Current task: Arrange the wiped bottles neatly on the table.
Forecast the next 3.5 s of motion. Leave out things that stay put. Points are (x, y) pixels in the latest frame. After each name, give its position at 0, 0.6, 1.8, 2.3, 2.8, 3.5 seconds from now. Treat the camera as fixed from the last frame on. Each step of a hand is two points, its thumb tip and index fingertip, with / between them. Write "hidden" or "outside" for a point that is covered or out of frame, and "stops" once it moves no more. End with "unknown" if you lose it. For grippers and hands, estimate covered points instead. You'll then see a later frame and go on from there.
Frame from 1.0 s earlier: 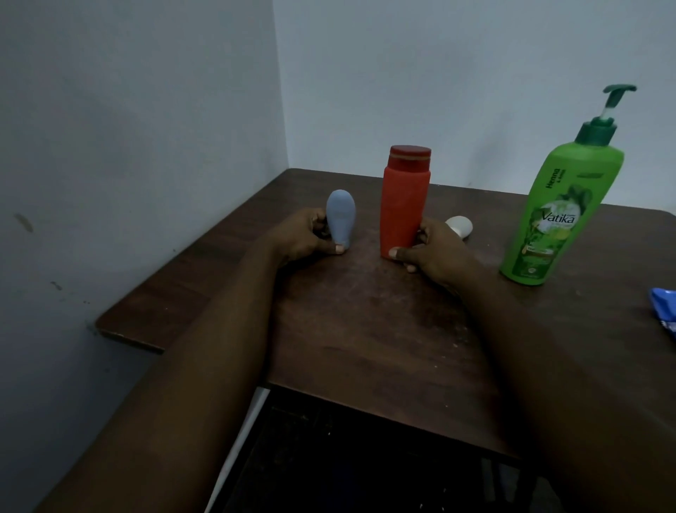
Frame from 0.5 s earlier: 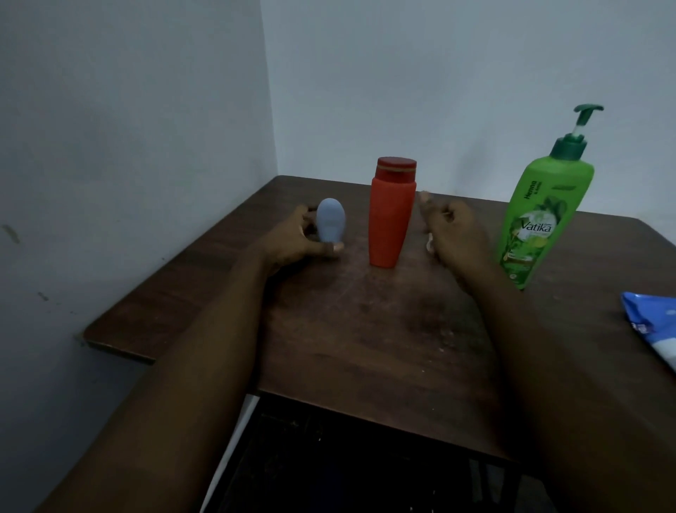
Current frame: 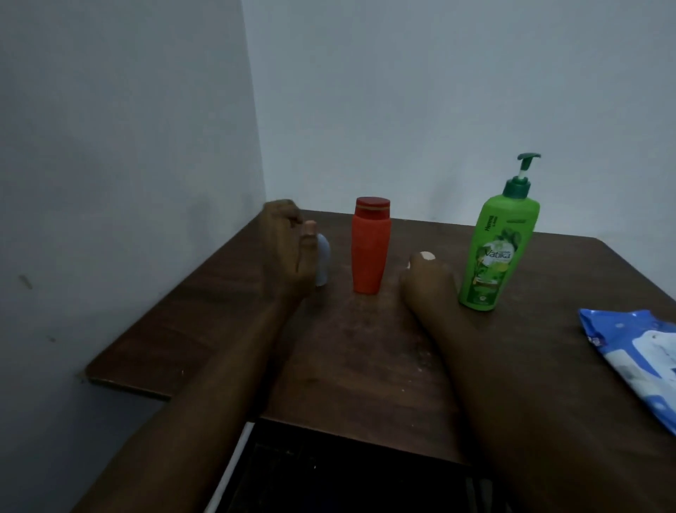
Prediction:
small white squeeze bottle: (427, 257) (451, 258) (427, 267) stops
left hand: (304, 217)/(303, 219) (454, 268)/(452, 273) (432, 296)/(416, 266) stops
right hand: (410, 268)/(412, 271) (486, 292)/(495, 275) (473, 307)/(478, 273) (473, 306)/(478, 273) stops

